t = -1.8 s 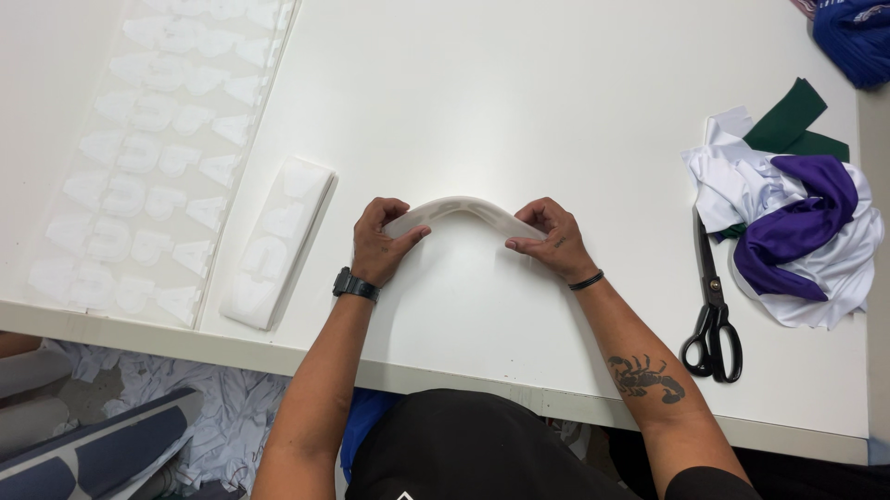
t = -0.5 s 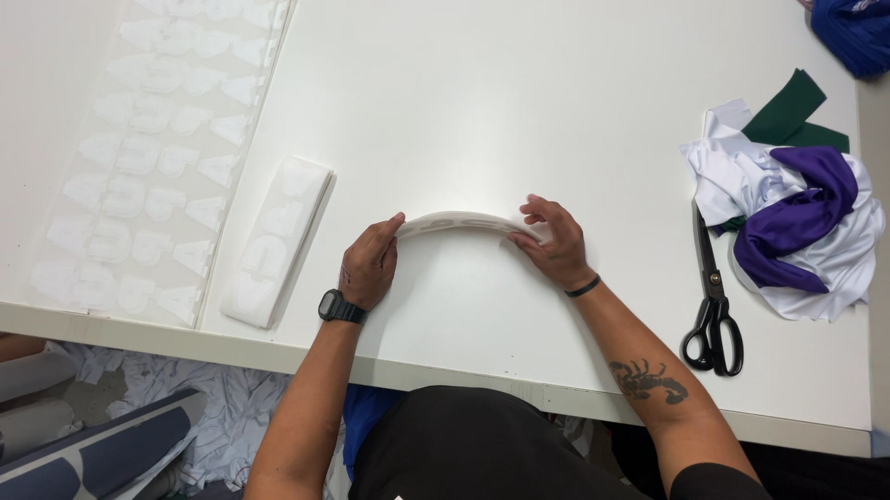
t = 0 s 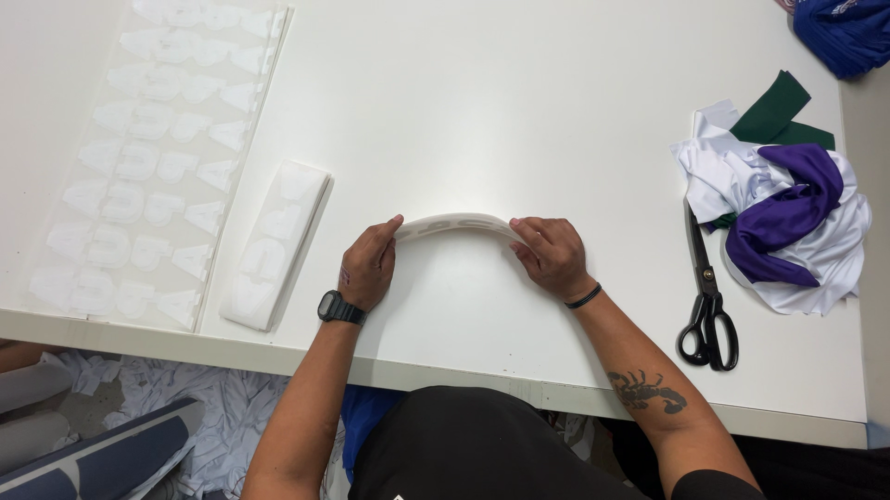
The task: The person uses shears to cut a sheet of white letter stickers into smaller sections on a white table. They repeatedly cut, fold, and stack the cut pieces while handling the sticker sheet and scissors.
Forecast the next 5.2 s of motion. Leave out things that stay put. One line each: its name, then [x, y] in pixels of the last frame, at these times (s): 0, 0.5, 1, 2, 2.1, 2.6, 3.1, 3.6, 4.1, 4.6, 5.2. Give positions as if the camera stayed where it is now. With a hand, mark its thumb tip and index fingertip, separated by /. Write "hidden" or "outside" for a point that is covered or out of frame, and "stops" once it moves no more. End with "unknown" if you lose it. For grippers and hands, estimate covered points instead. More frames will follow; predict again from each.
bundle of letter sticker strips: [455, 224] [453, 233] [355, 208] [444, 230] [429, 259] [312, 233] [270, 235] stops
sheet of white letter stickers: [163, 156] [163, 156] [163, 156] [163, 156] [163, 156] [163, 156] [163, 156] [163, 156] [163, 156] [154, 164] [144, 160]
left hand: [395, 233]/[404, 206] [379, 241]/[386, 232] [300, 270]/[286, 252] [430, 239]/[465, 208] [419, 257]/[454, 227] [279, 300]/[268, 288] [240, 294]/[222, 289] [290, 294]/[234, 277] [280, 285]/[232, 279] [178, 217]/[184, 232] [158, 237]/[137, 214]
right hand: [500, 239]/[502, 214] [516, 226]/[516, 223] [401, 150]/[404, 146] [470, 209]/[478, 142] [439, 199]/[429, 165] [310, 188]/[319, 178] [262, 190]/[281, 164] [328, 202]/[247, 164] [322, 196]/[254, 168] [276, 96]/[263, 58] [149, 65]/[152, 70]

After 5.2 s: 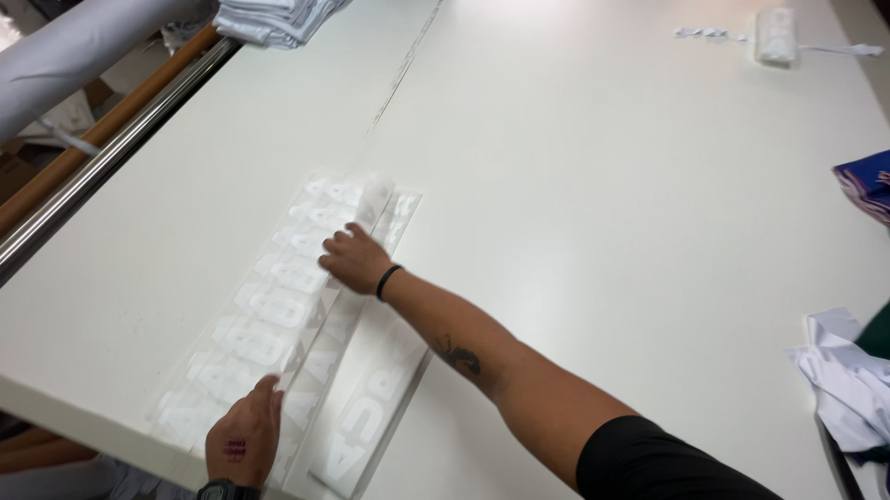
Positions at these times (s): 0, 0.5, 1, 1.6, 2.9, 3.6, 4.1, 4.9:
sheet of white letter stickers: [285, 319] [473, 260] [720, 337] [714, 352] [688, 357] [691, 354] stops
black shears: [839, 465] [839, 465] [839, 465] outside outside outside outside [625, 470]
left hand: [280, 398]/[270, 374] [380, 315]/[389, 302] [595, 444]/[586, 392] [583, 435]/[576, 397] [569, 436]/[561, 394] [578, 407]/[559, 366] stops
right hand: [326, 260]/[325, 263] [553, 219]/[541, 214] [833, 410]/[879, 370] outside outside outside outside outside

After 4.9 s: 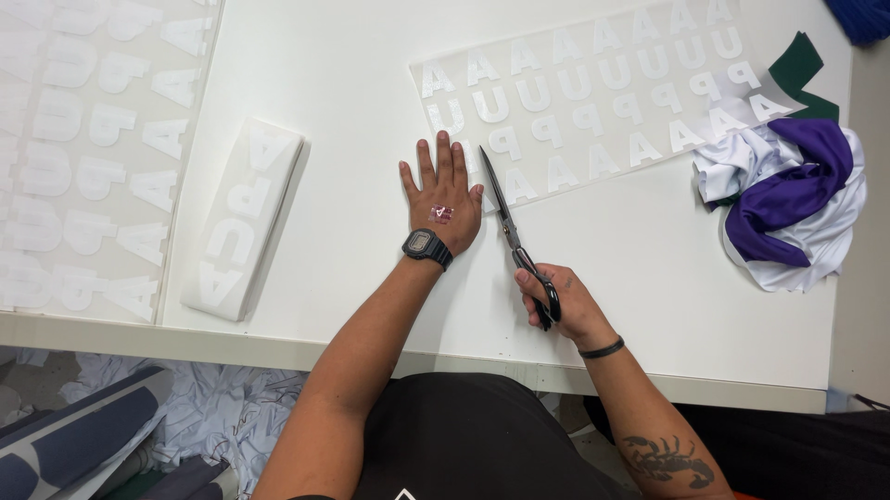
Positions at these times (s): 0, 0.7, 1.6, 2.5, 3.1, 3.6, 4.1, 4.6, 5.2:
sheet of white letter stickers: [591, 100] [579, 79] [603, 59] [597, 103] [589, 127] [580, 124] [578, 118] [575, 118] [570, 118]
black shears: [513, 239] [500, 186] [485, 113] [600, 287] [544, 313] [541, 306] [540, 308] [527, 258] [499, 177]
cut letter sticker strip: hidden hidden [429, 147] [403, 173] stops
left hand: [478, 186]/[455, 142] [479, 180]/[453, 134] [469, 199]/[442, 149] [467, 210]/[459, 167] [487, 199]/[467, 148] [484, 200]/[466, 149] [489, 205]/[468, 159] unknown
right hand: [516, 268]/[526, 293] [504, 205]/[514, 234] [480, 135]/[500, 157] [603, 341]/[593, 345] [548, 349]/[553, 366] [546, 342]/[550, 359] [544, 343]/[552, 361] [532, 278]/[541, 303] [496, 182]/[503, 215]

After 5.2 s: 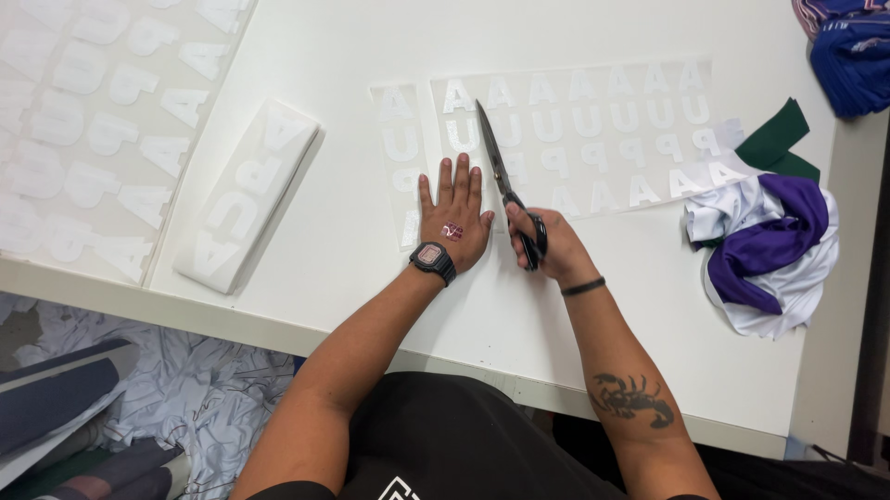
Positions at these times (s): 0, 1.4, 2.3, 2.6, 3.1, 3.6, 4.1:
sheet of white letter stickers: [577, 142] [601, 159] [597, 159] [595, 159] [592, 158] stops
black shears: [505, 187] [551, 336] [548, 331] [547, 324] [547, 297] [541, 263] [539, 226]
left hand: [491, 210]/[475, 163] [519, 225]/[510, 176] stops
right hand: [500, 193]/[503, 226] [558, 370]/[554, 389] [553, 368]/[550, 387] [553, 360]/[551, 381] [553, 327]/[553, 350] [549, 289]/[548, 313] [548, 247]/[544, 275]

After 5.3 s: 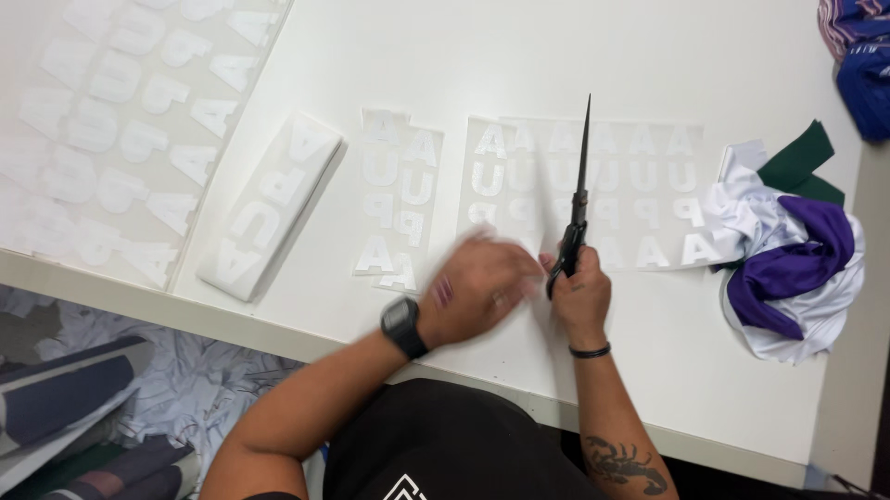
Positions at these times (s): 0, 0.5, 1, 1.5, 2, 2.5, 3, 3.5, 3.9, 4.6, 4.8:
black shears: [578, 211] [600, 293] [593, 279] [630, 274] [627, 275] [628, 276] [547, 388] [562, 376] [533, 379] [519, 361] [514, 357]
cut letter sticker strip: [413, 207] [413, 207] [413, 207] [434, 215] [402, 206] [395, 197] stops
cut letter sticker strip: [484, 194] [484, 194] [484, 194] [484, 194] [484, 194] [484, 194] [501, 224] [493, 220] [468, 214] [442, 205] [446, 203]
left hand: [528, 291]/[534, 282] outside [559, 381]/[565, 377] [466, 322]/[472, 283] [452, 294]/[434, 235] [465, 301]/[458, 261] [471, 222]/[485, 205] [475, 235]/[488, 203] [472, 274]/[454, 230] [452, 256]/[440, 202] [454, 257]/[444, 203]
right hand: [542, 258]/[566, 254] [560, 328]/[581, 322] [556, 318]/[591, 313] [589, 312]/[619, 317] [586, 314]/[616, 317] [587, 313]/[618, 317] [555, 450]/[547, 439] [561, 430]/[550, 425] [540, 433]/[536, 434] [526, 405]/[527, 418] [520, 399]/[524, 414]

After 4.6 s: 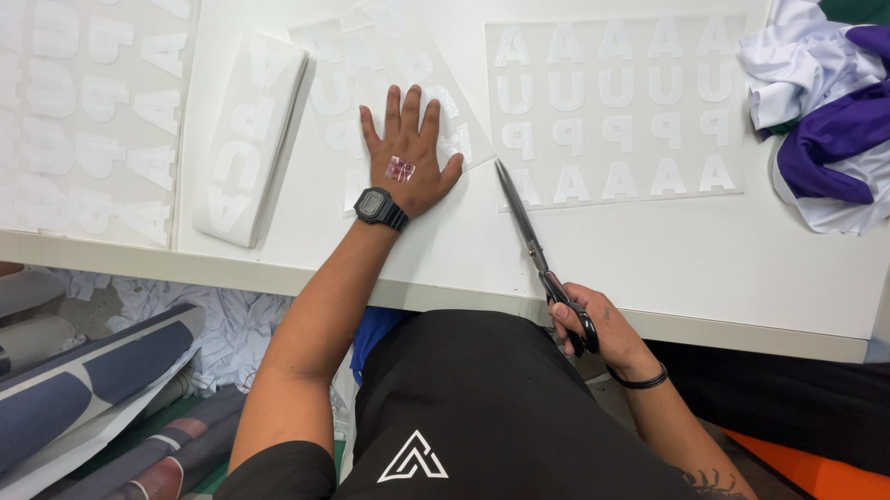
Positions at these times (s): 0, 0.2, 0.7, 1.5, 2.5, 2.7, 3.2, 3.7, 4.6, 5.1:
black shears: [540, 261] [533, 257] [528, 253] [526, 253] [518, 230] [515, 221] [502, 189] [485, 151] [448, 66] [605, 148]
cut letter sticker strip: [424, 90] [426, 87] [427, 86] [427, 87] [422, 91] [420, 90] [416, 91] [411, 92] [394, 76] [418, 69]
left hand: [453, 161]/[430, 102] [456, 162]/[435, 102] [452, 163]/[434, 102] [476, 161]/[445, 95] [477, 160]/[446, 96] [478, 160]/[447, 96] [479, 160]/[447, 94] [478, 160]/[445, 92] [477, 158]/[445, 90] [478, 109]/[463, 70]
right hand: [551, 303]/[554, 317] [544, 297]/[551, 313] [534, 294]/[543, 309] [533, 294]/[542, 311] [522, 268]/[536, 287] [520, 260]/[533, 279] [503, 225]/[520, 247] [485, 184]/[502, 209] [427, 70]/[448, 109] [636, 215]/[597, 217]

